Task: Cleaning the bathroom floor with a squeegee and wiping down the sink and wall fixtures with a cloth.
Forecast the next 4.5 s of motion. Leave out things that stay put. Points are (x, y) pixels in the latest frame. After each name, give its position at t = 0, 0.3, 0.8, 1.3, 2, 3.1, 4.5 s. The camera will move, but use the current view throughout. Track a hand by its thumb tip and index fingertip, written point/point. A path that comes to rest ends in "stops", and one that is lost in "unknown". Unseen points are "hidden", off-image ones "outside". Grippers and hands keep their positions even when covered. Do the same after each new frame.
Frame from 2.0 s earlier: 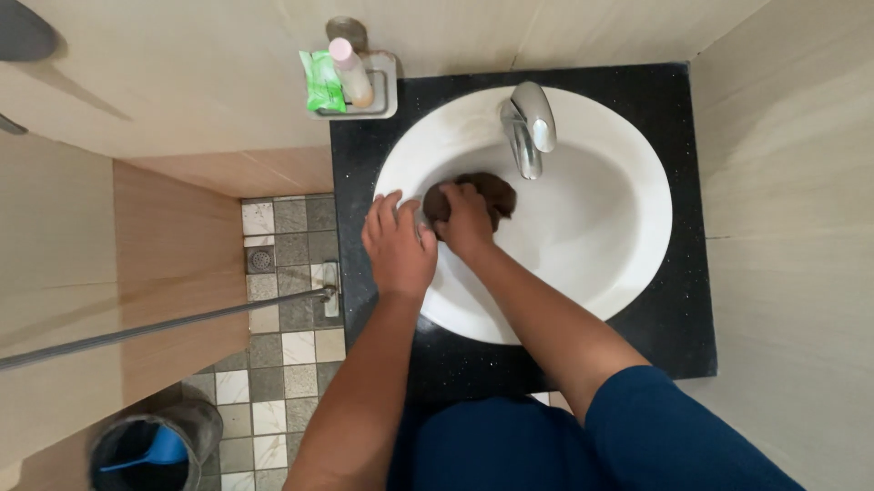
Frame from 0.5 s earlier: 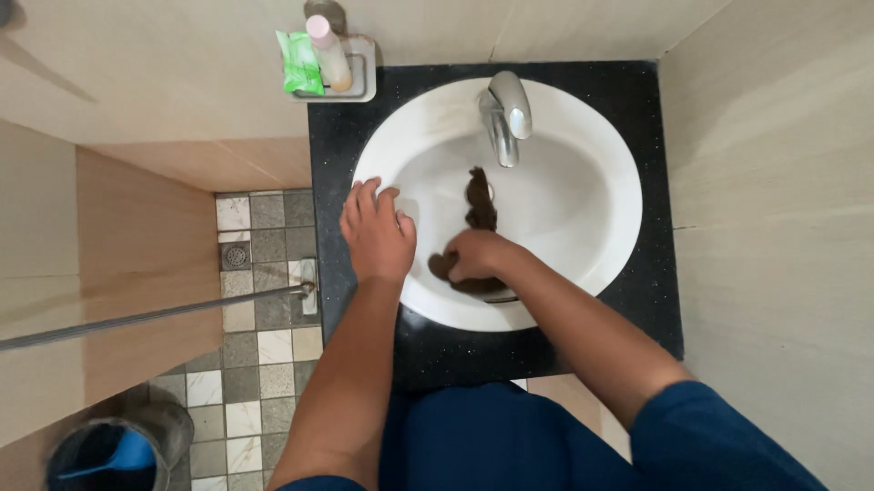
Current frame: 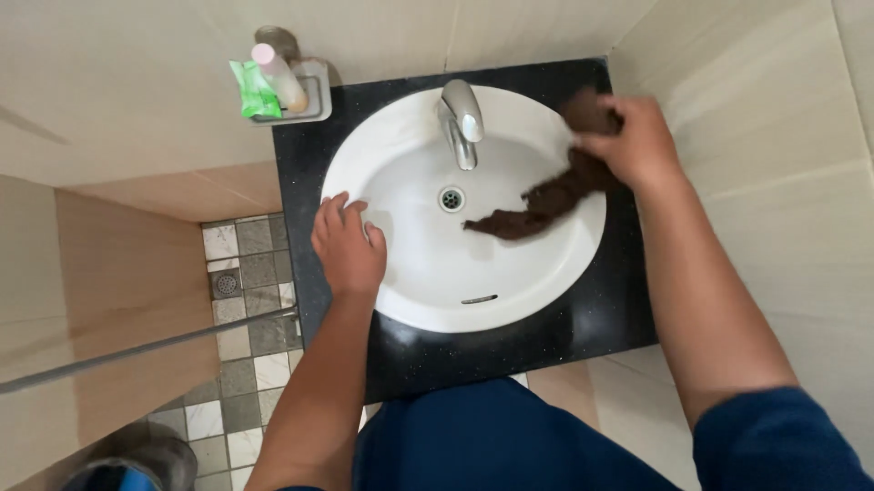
brown cleaning cloth: (567, 180) (522, 168) (501, 163) (543, 187) (513, 259) (390, 337) (405, 355)
left hand: (369, 227)/(362, 205) (366, 226)/(359, 206) (361, 228)/(357, 208) (361, 233)/(357, 213) (391, 302)/(382, 274) (352, 372)/(334, 338) (340, 371)/(319, 338)
right hand: (572, 158)/(581, 127) (505, 115)/(512, 82) (485, 124)/(483, 93) (560, 177)/(567, 151) (536, 278)/(543, 253) (401, 382)/(400, 347) (399, 405)/(397, 360)

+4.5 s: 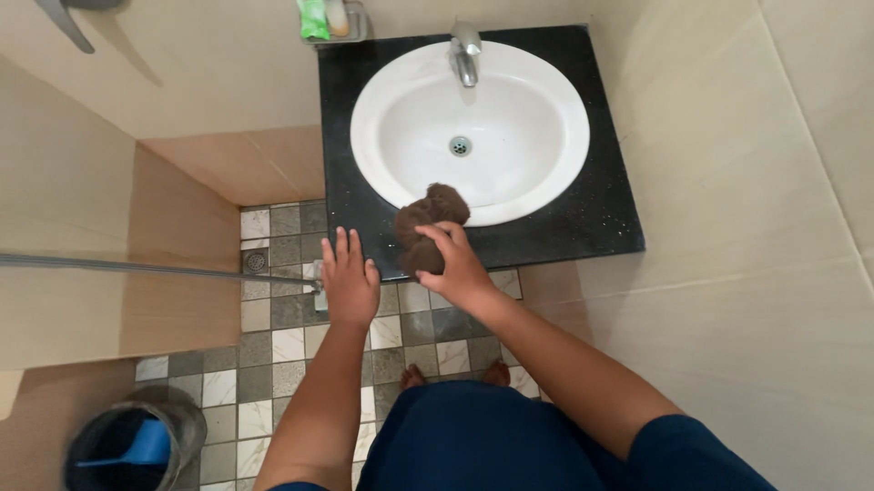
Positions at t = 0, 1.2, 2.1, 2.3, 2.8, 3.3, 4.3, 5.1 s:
brown cleaning cloth: (429, 226) (341, 254) (565, 212) (605, 193) (604, 193) (595, 192) (366, 251) (301, 197)
left hand: (369, 263)/(352, 232) (327, 298)/(315, 275) (443, 244)/(438, 214) (470, 239)/(466, 201) (494, 241)/(482, 198) (489, 241)/(478, 201) (344, 306)/(321, 272) (213, 290)/(206, 267)
right hand: (423, 275)/(422, 229) (367, 294)/(337, 254) (562, 253)/(570, 206) (588, 230)/(612, 187) (588, 228)/(615, 186) (581, 227)/(609, 185) (377, 293)/(367, 248) (295, 223)/(309, 184)

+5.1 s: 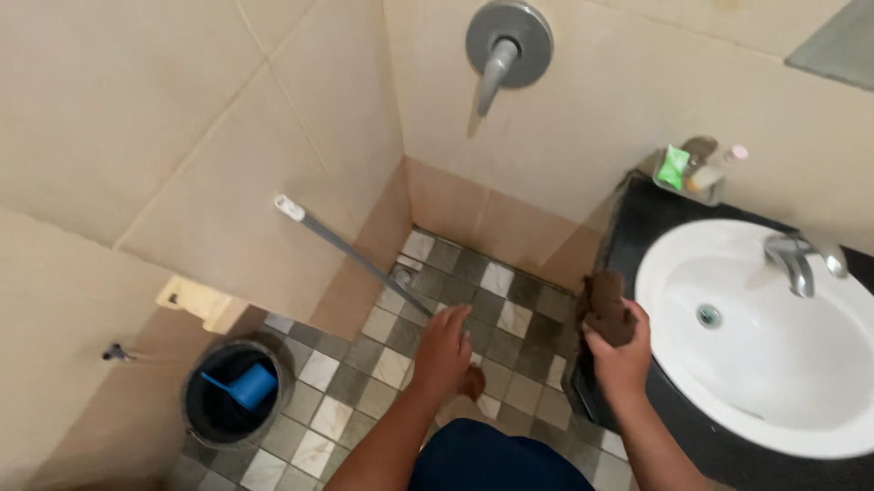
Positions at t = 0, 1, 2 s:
brown cleaning cloth: (605, 308) (517, 30) (525, 18)
left hand: (466, 335)/(468, 310) (453, 41)/outside (487, 27)/outside
right hand: (586, 327)/(619, 301) (509, 81)/(513, 37) (518, 68)/(534, 17)

